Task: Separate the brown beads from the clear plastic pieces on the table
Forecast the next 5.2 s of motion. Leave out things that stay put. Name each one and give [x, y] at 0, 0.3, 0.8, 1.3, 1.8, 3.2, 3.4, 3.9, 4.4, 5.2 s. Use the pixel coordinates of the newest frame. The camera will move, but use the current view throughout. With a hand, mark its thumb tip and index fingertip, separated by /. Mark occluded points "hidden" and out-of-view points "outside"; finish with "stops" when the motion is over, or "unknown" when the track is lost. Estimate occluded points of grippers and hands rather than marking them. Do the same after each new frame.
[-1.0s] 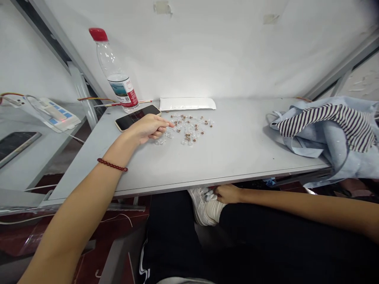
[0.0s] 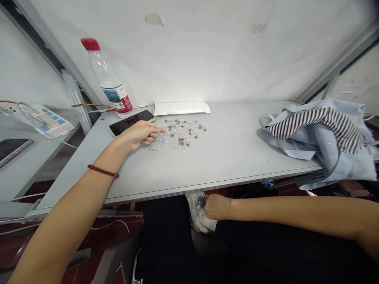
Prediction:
left hand: [163, 131]/[165, 132] [159, 127]/[161, 128] [159, 127]/[160, 128] [180, 131]/[169, 135] [177, 138]/[170, 139] [166, 127]/[167, 130] [165, 126]/[164, 130] [167, 140]/[166, 139] [168, 142]/[168, 141] [171, 122]/[167, 128]

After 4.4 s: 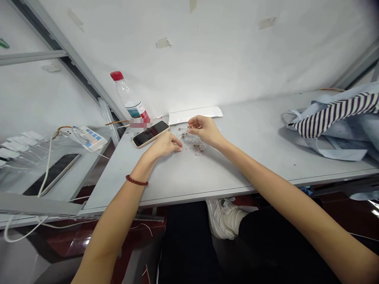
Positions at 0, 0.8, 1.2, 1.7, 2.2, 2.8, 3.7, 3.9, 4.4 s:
left hand: [183, 150]/[183, 148] [184, 130]/[181, 137] [184, 130]/[175, 137] [179, 125]/[175, 135] [187, 139]/[188, 145] [189, 134]/[187, 143] [180, 133]/[180, 135] [181, 136]/[183, 136] [190, 129]/[187, 140]
right hand: [189, 131]/[189, 125] [187, 133]/[182, 131] [187, 134]/[185, 130] [194, 136]/[186, 136] [198, 143]/[189, 146] [192, 137]/[187, 137] [188, 146]/[184, 146] [189, 129]/[186, 126] [188, 133]/[184, 135]

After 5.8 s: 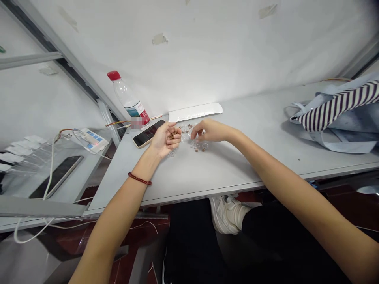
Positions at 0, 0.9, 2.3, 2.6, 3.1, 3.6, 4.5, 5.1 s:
bunch of brown beads: [171, 136] [170, 139] [183, 145] [185, 148] hidden hidden [163, 133] hidden
left hand: [177, 125]/[179, 131] [181, 132]/[179, 137] [190, 143]/[188, 144] [195, 144]/[189, 148] [198, 146]/[195, 155] [198, 143]/[194, 153] [172, 127]/[171, 129] [198, 140]/[191, 143]
right hand: [197, 139]/[191, 141] [196, 155]/[188, 156] [205, 143]/[200, 145] [207, 153]/[200, 153] [203, 155]/[200, 151] [199, 150]/[198, 147] [182, 134]/[178, 131] [209, 114]/[209, 116]

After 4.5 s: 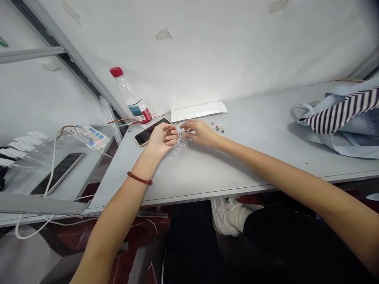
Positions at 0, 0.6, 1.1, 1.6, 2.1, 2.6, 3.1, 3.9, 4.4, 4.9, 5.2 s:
bunch of brown beads: [166, 133] hidden hidden [196, 146] stops
left hand: [175, 126]/[174, 128] [202, 140]/[195, 143] [205, 145]/[203, 149] [201, 144]/[201, 145] [194, 122]/[192, 137] [189, 123]/[187, 135] [187, 131]/[187, 132] [192, 133]/[192, 138] [194, 127]/[191, 140] [185, 128]/[186, 132] [192, 129]/[190, 135]
right hand: [186, 133]/[181, 131] [214, 114]/[213, 116] [212, 132]/[209, 133] [208, 139]/[210, 140] [190, 130]/[190, 133] [200, 123]/[205, 133] [201, 132]/[195, 131] [212, 129]/[206, 132] [195, 131]/[193, 135] [210, 131]/[203, 131] [226, 136]/[216, 138]

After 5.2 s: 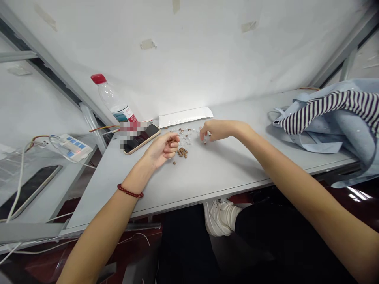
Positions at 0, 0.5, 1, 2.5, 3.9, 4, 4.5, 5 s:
left hand: [179, 135]/[178, 140] [187, 135]/[187, 148] [185, 136]/[174, 146] [172, 137]/[172, 137] [182, 134]/[186, 141] [181, 130]/[183, 142] [180, 132]/[176, 142] [184, 134]/[180, 143]
right hand: [212, 139]/[204, 142] [194, 141]/[188, 142] [184, 143]/[180, 140] [190, 138]/[189, 138] [193, 132]/[188, 132] [186, 136]/[182, 135] [185, 137]/[182, 139] [181, 138]/[180, 144]

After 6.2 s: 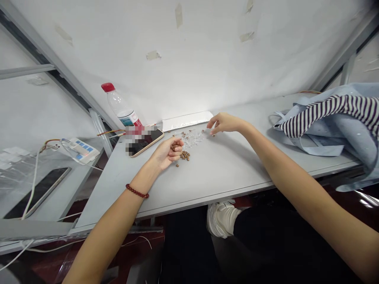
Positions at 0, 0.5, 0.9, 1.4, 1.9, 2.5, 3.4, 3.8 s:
left hand: [181, 138]/[181, 144] [185, 139]/[186, 147] [188, 138]/[186, 149] [179, 136]/[178, 142] [178, 137]/[177, 140] [182, 136]/[183, 143] [184, 137]/[180, 146] [173, 134]/[170, 140]
right hand: [210, 133]/[208, 129] [197, 133]/[199, 133] [186, 144]/[188, 144] [202, 133]/[202, 135] [205, 132]/[200, 129] [193, 134]/[188, 132] [184, 140]/[180, 139] [196, 131]/[194, 133]

